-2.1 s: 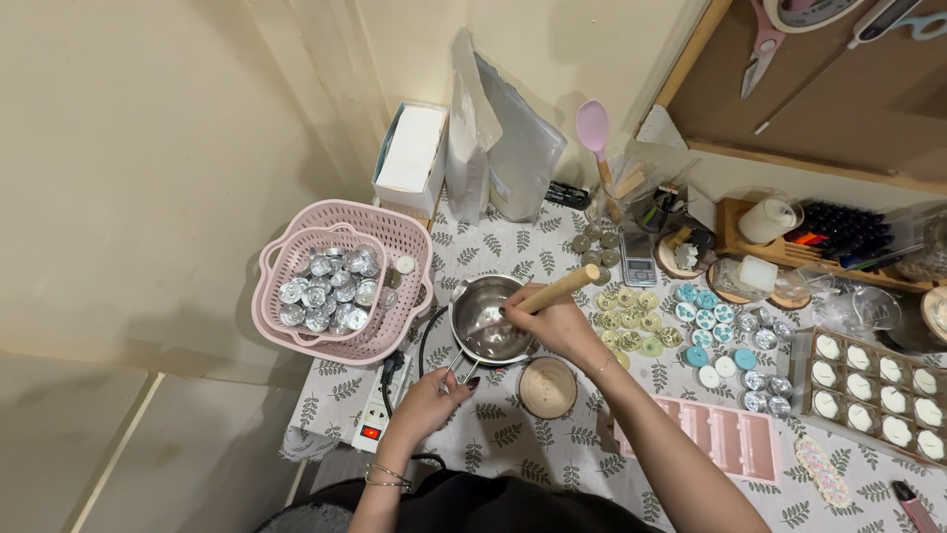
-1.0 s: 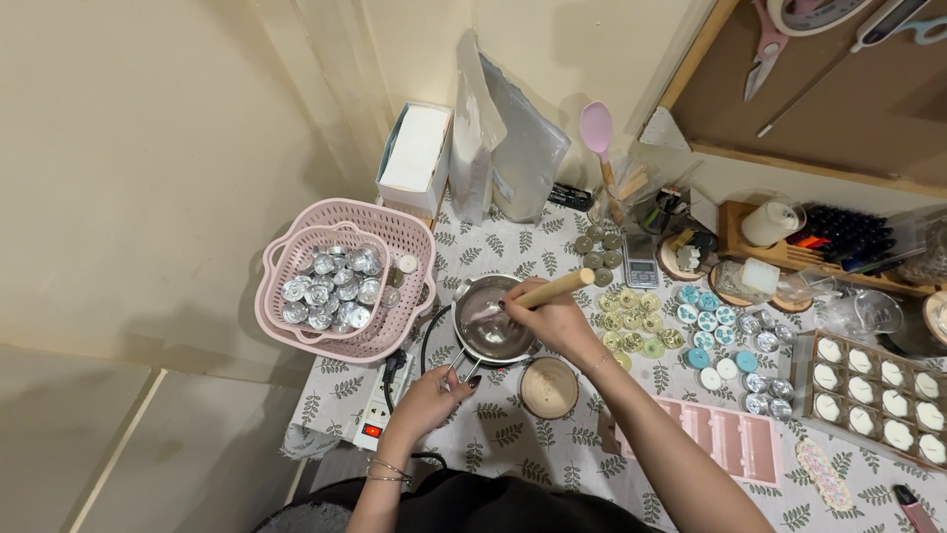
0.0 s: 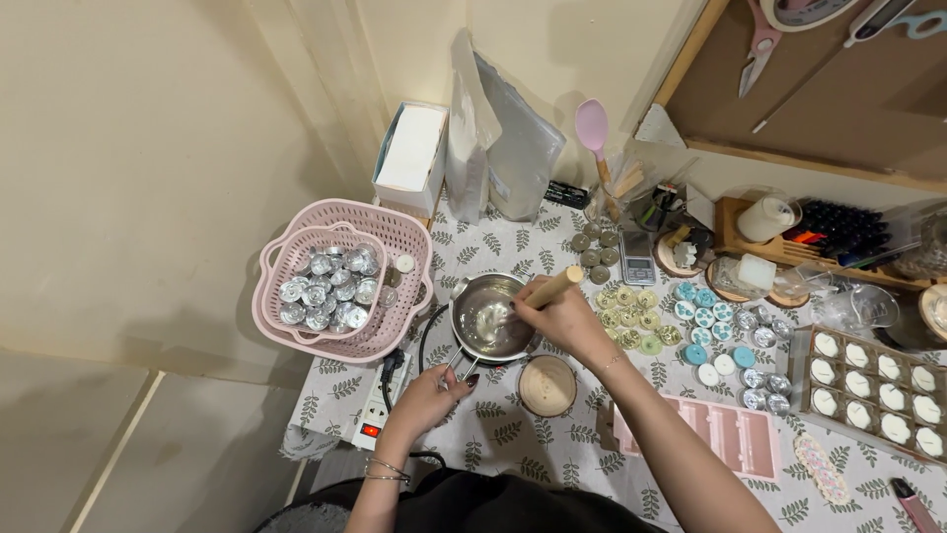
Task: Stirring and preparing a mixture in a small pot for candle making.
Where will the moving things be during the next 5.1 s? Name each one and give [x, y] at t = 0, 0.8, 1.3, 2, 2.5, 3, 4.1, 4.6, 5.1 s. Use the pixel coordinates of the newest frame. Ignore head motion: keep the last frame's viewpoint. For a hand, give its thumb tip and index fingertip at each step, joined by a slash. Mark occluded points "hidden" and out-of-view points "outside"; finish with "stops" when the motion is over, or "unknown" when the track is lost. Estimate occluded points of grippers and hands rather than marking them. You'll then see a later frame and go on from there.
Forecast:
pink silicone spatula with wooden handle: [536, 299] [529, 297] [533, 301] [534, 299] [537, 300] [544, 310] [588, 309] [564, 323] [576, 310]
right hand: [517, 305]/[522, 302] [509, 303]/[511, 298] [515, 308]/[518, 304] [513, 304]/[517, 302] [515, 310]/[519, 309] [522, 326]/[524, 321] [555, 318]/[553, 309] [539, 330]/[533, 319] [547, 318]/[543, 309]

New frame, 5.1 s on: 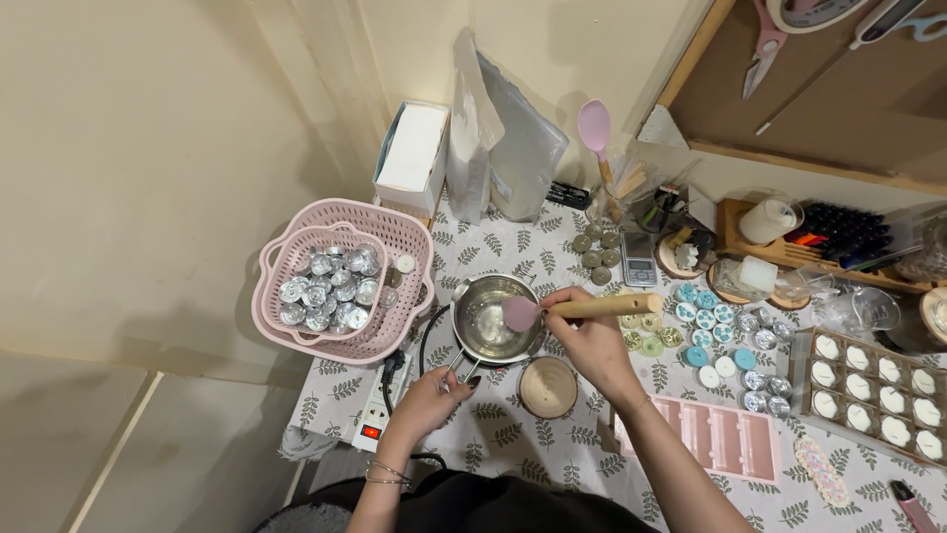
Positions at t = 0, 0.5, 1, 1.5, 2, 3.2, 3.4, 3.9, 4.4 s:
pink silicone spatula with wooden handle: [577, 309] [564, 320] [571, 302] [537, 298] [570, 307] [500, 339] [525, 324] [528, 286] [538, 287]
right hand: [548, 317]/[544, 308] [536, 327]/[530, 318] [546, 315]/[541, 301] [517, 316]/[508, 306] [547, 307]/[540, 303] [487, 356]/[484, 353] [509, 347]/[508, 350] [512, 298]/[515, 300] [520, 300]/[520, 298]

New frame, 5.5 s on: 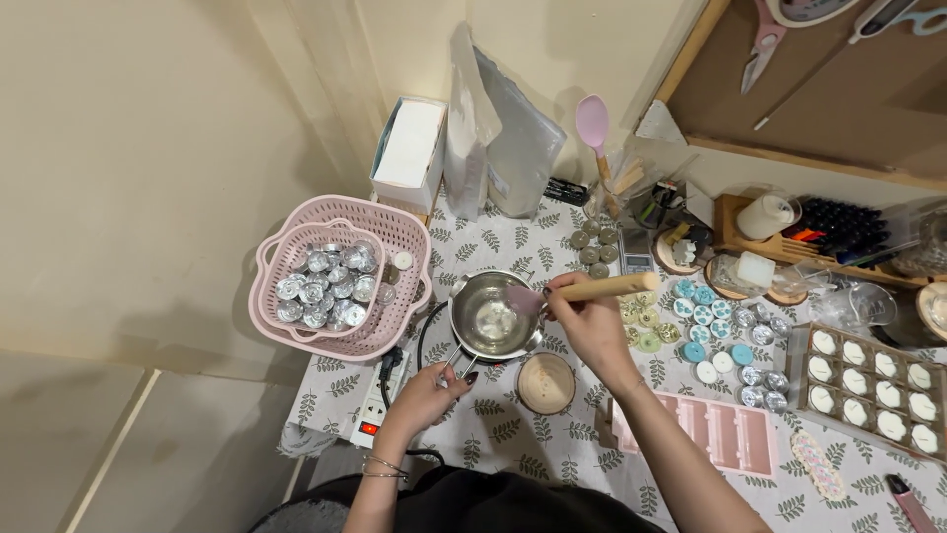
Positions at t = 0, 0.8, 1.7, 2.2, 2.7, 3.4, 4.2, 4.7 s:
pink silicone spatula with wooden handle: [577, 292] [577, 306] [579, 306] [584, 301] [568, 309] [545, 316] [558, 302] [570, 304]
right hand: [553, 296]/[548, 290] [551, 308]/[548, 304] [559, 304]/[554, 303] [556, 299]/[554, 297] [544, 315]/[540, 309] [520, 318]/[516, 313] [529, 309]/[528, 304] [546, 306]/[542, 299]

